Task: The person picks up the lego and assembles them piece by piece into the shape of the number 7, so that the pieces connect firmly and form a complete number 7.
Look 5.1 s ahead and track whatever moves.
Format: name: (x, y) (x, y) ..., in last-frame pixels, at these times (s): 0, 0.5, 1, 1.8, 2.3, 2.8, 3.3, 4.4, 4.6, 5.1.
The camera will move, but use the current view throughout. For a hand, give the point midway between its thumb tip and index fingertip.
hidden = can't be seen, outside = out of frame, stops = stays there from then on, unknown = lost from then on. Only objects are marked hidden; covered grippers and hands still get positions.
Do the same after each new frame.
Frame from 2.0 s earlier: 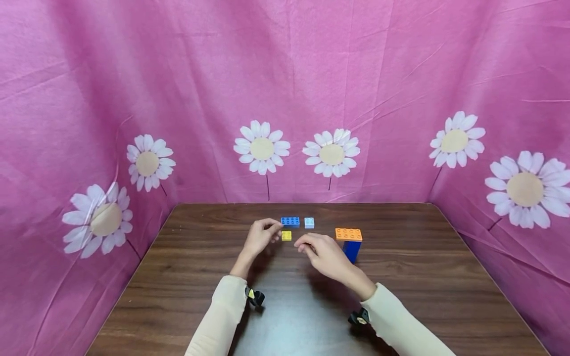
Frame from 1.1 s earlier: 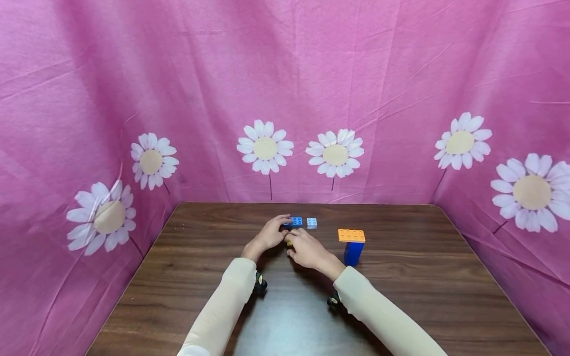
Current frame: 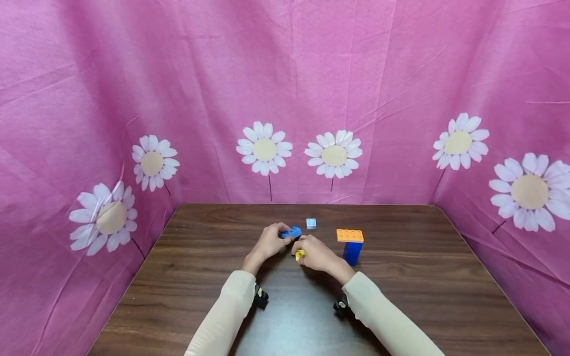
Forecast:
long sky-blue lego brick: (291, 233) (293, 235) (296, 232) (298, 222) (303, 224) (307, 224) (308, 226) (307, 227) stops
small yellow lego brick: (299, 254) (303, 253) (302, 248) (298, 233) (298, 230) (300, 228) (301, 230) (300, 232) stops
left hand: (296, 236) (296, 232) (298, 230) (298, 224) (304, 227) (304, 226) (305, 228) (304, 230) stops
right hand: (301, 261) (304, 259) (306, 251) (306, 231) (306, 229) (309, 227) (311, 230) stops

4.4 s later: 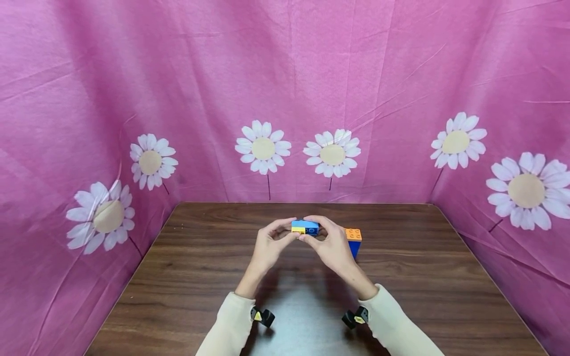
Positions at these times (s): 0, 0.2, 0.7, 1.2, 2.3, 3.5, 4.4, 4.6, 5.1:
dark blue lego column with orange top: (354, 242) (354, 242) (354, 242) (354, 242) (354, 242) (336, 247) (321, 249) stops
left hand: (303, 229) (302, 229) (301, 231) (305, 229) (305, 231) (312, 231) (312, 233) (312, 233) (315, 226)
right hand: (307, 230) (307, 229) (305, 231) (304, 233) (350, 228) (342, 238) (325, 238) stops

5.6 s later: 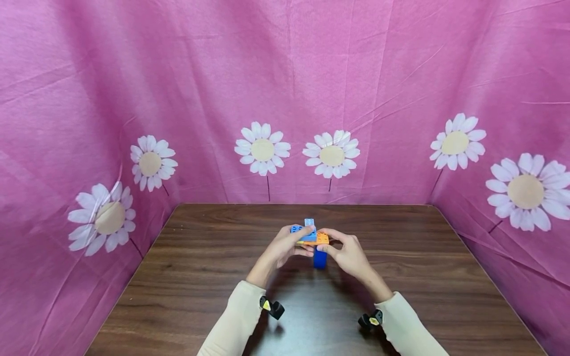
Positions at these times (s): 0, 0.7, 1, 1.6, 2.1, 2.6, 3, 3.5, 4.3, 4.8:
right hand: (324, 240) (324, 240) (323, 240) (323, 240) (323, 240) (323, 240) (323, 240) (316, 240) (323, 218) (315, 214)

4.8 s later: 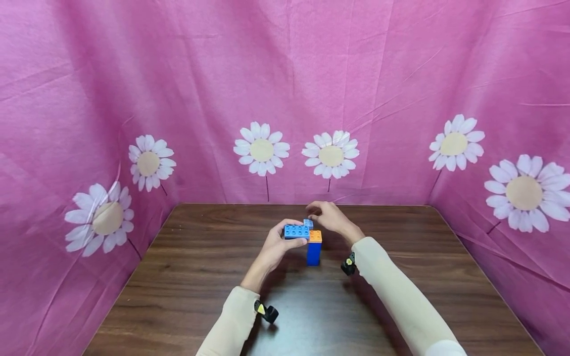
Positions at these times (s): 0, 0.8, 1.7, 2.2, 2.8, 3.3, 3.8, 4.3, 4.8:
right hand: (314, 214) (313, 229) (316, 228) (315, 222) (314, 221) (315, 227) (315, 233) stops

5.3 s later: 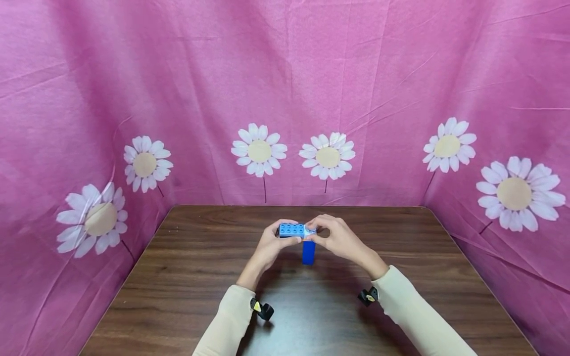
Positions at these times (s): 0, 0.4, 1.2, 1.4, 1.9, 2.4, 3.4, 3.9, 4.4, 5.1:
long sky-blue lego brick: (291, 230) (291, 230) (292, 230) (292, 230) (292, 231) (292, 231) (294, 222) (295, 221) stops
left hand: (304, 233) (304, 233) (304, 233) (302, 232) (297, 233) (296, 233) (289, 226) (292, 224) stops
right hand: (311, 237) (311, 237) (312, 238) (312, 238) (313, 234) (316, 245) (321, 242) (322, 238) (322, 237) (322, 233)

